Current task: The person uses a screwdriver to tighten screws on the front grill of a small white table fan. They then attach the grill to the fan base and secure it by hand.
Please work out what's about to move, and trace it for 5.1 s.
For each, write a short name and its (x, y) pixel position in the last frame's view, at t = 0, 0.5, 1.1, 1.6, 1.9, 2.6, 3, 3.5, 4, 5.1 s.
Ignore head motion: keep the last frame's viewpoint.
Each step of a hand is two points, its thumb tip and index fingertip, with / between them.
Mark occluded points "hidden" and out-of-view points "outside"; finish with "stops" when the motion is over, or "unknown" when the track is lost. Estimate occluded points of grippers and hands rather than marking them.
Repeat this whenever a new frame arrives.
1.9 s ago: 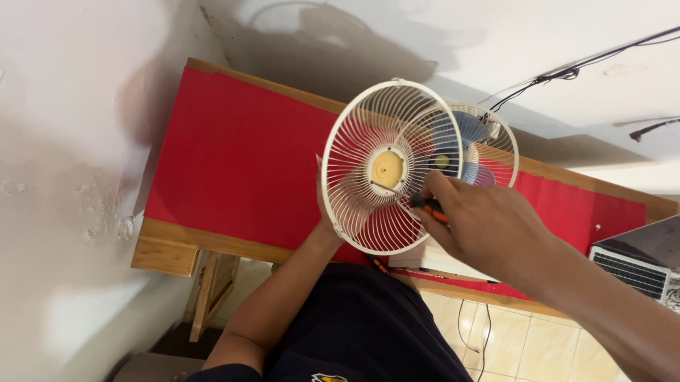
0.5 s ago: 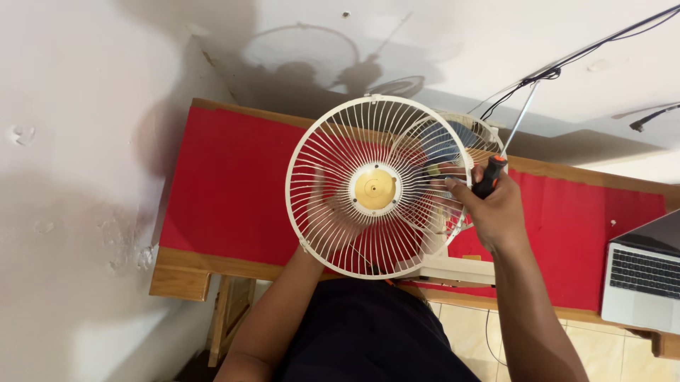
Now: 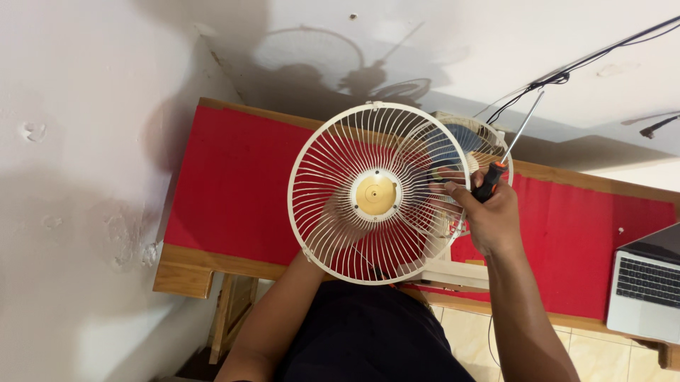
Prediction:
white fan front grill with yellow hub: (376, 194) (362, 197) (347, 191) (357, 178) (386, 187) (474, 230) (670, 258) (608, 238) (487, 171) (425, 165)
white table fan with blue blades: (457, 178) (457, 178) (457, 178) (457, 178) (457, 178) (457, 178) (464, 191) (460, 189) (447, 195) (430, 203)
screwdriver with black and orange handle: (499, 168) (549, 187) (501, 238) stops
left hand: (361, 185)/(381, 171) (354, 184)/(371, 171) (341, 182)/(354, 167) (353, 183)/(356, 167) (365, 207)/(358, 188) (383, 166)/(384, 172) (418, 126)/(411, 116) (419, 121)/(416, 126) (404, 121)/(399, 126) (355, 148)/(374, 143)
right hand: (451, 187)/(467, 183) (532, 192)/(520, 196) (493, 245)/(506, 249) (522, 260)/(536, 233) (388, 257)/(400, 237) (582, 318)/(563, 288) outside outside (592, 179)/(555, 161) (510, 160)/(496, 166)

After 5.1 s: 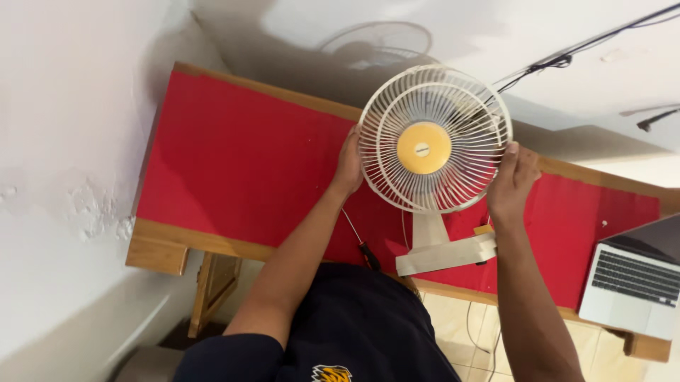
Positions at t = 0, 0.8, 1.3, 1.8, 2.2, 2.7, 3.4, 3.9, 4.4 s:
white fan front grill with yellow hub: (425, 146) (440, 151) (426, 150) (419, 147) (404, 148) (406, 151) (405, 148) (401, 148) (403, 154)
white table fan with blue blades: (427, 180) (441, 181) (430, 180) (423, 175) (416, 170) (453, 160) (464, 167) (454, 166) (454, 168)
left hand: (355, 125)/(375, 121) (371, 126)/(379, 128) (358, 124)/(368, 127) (353, 126)/(360, 124) (365, 136)/(349, 124) (374, 146)/(355, 118) (407, 201)/(378, 128) (408, 211)/(383, 129) (410, 221)/(394, 139)
right hand: (513, 145)/(498, 151) (520, 157)/(501, 157) (508, 154)/(494, 161) (504, 152)/(489, 153) (490, 154)/(474, 157) (470, 194)/(481, 158) (453, 201)/(469, 173) (455, 198)/(465, 175) (455, 193)/(466, 178)

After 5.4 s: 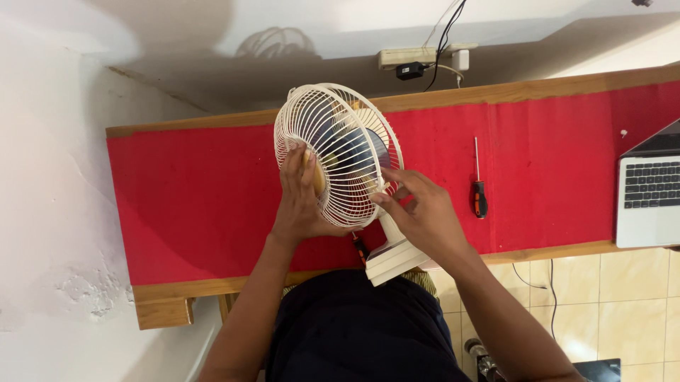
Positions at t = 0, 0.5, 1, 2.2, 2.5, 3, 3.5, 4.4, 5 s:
white fan front grill with yellow hub: (321, 164) (319, 163) (327, 158) (336, 145) (342, 149) (343, 151) (344, 155) (343, 158) (336, 161)
left hand: (360, 228)/(316, 160) (350, 241)/(313, 158) (372, 227)/(322, 149) (378, 208)/(330, 136) (379, 209)/(331, 136) (381, 211)/(329, 141) (382, 212)/(329, 145) (383, 214)/(328, 150) (383, 215)/(329, 152)
right hand: (378, 197)/(383, 173) (379, 185)/(372, 179) (388, 198)/(383, 187) (406, 193)/(405, 174) (405, 194)/(402, 179) (402, 193)/(401, 180) (401, 192)/(400, 182) (400, 188)/(402, 186) (400, 195)/(403, 187)

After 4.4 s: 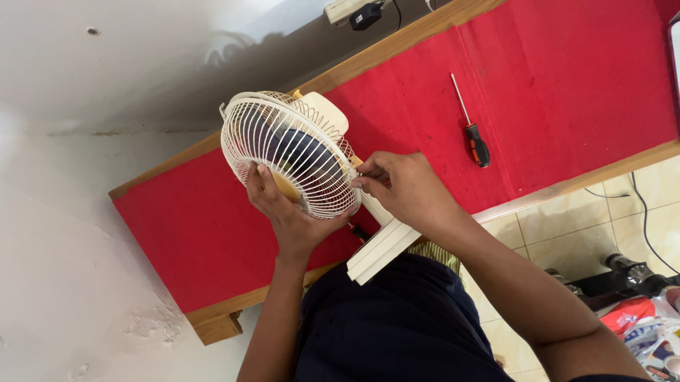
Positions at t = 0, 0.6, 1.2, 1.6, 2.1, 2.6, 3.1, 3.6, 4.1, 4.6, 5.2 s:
white fan front grill with yellow hub: (285, 170) (282, 173) (283, 172) (280, 171) (284, 190) (301, 191) (286, 229) (314, 251) (286, 296) (267, 324) (270, 320)
white table fan with blue blades: (327, 174) (325, 180) (326, 179) (322, 178) (320, 189) (329, 183) (304, 218) (311, 224) (278, 272) (253, 293) (254, 284)
left hand: (355, 207)/(263, 170) (355, 210)/(264, 171) (357, 209)/(267, 170) (356, 208)/(266, 171) (323, 224)/(248, 180) (236, 168)/(262, 150) (196, 213)/(220, 180) (205, 229)/(221, 204) (216, 256)/(243, 212) (210, 303)/(233, 249) (222, 301)/(250, 238)
right hand: (355, 183)/(361, 176) (358, 189)/(364, 176) (366, 179)/(365, 176) (357, 177)/(359, 161) (283, 177)/(300, 99) (297, 186)/(297, 107) (336, 246)/(339, 145) (415, 254)/(418, 143) (330, 287)/(321, 218) (297, 262)/(258, 235) (305, 273)/(267, 261)

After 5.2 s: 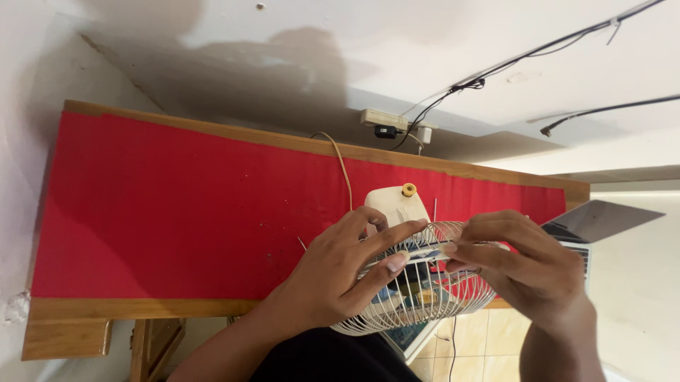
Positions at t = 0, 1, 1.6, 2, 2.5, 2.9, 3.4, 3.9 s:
white fan front grill with yellow hub: (416, 290) (423, 287) (422, 269) (425, 239) (415, 229) (419, 216) (410, 172) (391, 168)
white table fan with blue blades: (407, 258) (406, 245) (404, 242) (407, 233) (401, 217) (398, 208) (383, 186) (381, 183)
left hand: (400, 259)/(419, 222) (397, 268)/(409, 217) (372, 228)/(383, 194) (381, 197)/(381, 163) (357, 158)/(368, 122) (337, 161)/(349, 130) (331, 141)/(336, 112) (327, 132)/(343, 120)
right hand: (453, 262)/(454, 240) (437, 278)/(471, 240) (378, 326)/(486, 252) (359, 318)/(439, 250) (350, 305)/(408, 252) (368, 295)/(425, 245) (379, 249)/(436, 195) (349, 242)/(406, 172)

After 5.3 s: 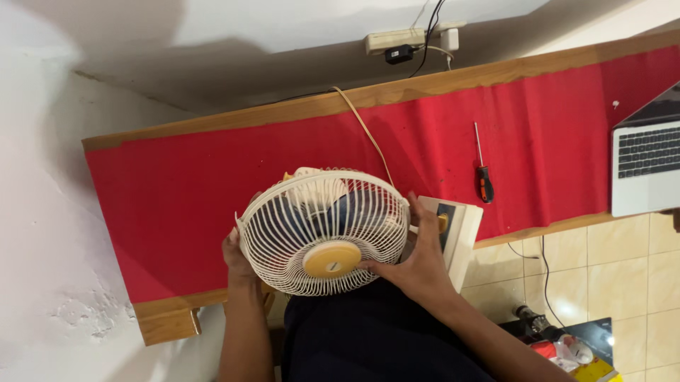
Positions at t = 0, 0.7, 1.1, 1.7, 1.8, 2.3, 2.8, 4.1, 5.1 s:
white fan front grill with yellow hub: (328, 246) (368, 264) (409, 284) (408, 355) (407, 358) (409, 352) (410, 357) (400, 328) (424, 290)
white table fan with blue blades: (351, 223) (364, 236) (383, 260) (384, 301) (382, 303) (374, 299) (371, 292) (376, 276) (396, 264)
left hand: (229, 226)/(263, 194) (273, 250)/(305, 213) (324, 296)/(360, 238) (390, 335)/(390, 256) (386, 335)/(390, 265) (392, 353)/(393, 287) (389, 369)/(383, 306) (360, 338)/(360, 291) (372, 312)/(365, 263)
right hand: (365, 264)/(410, 198) (414, 267)/(449, 204) (427, 307)/(513, 215) (425, 299)/(426, 250) (417, 293)/(405, 268) (423, 294)/(416, 270) (440, 316)/(420, 298) (409, 369)/(432, 273) (391, 378)/(473, 284)

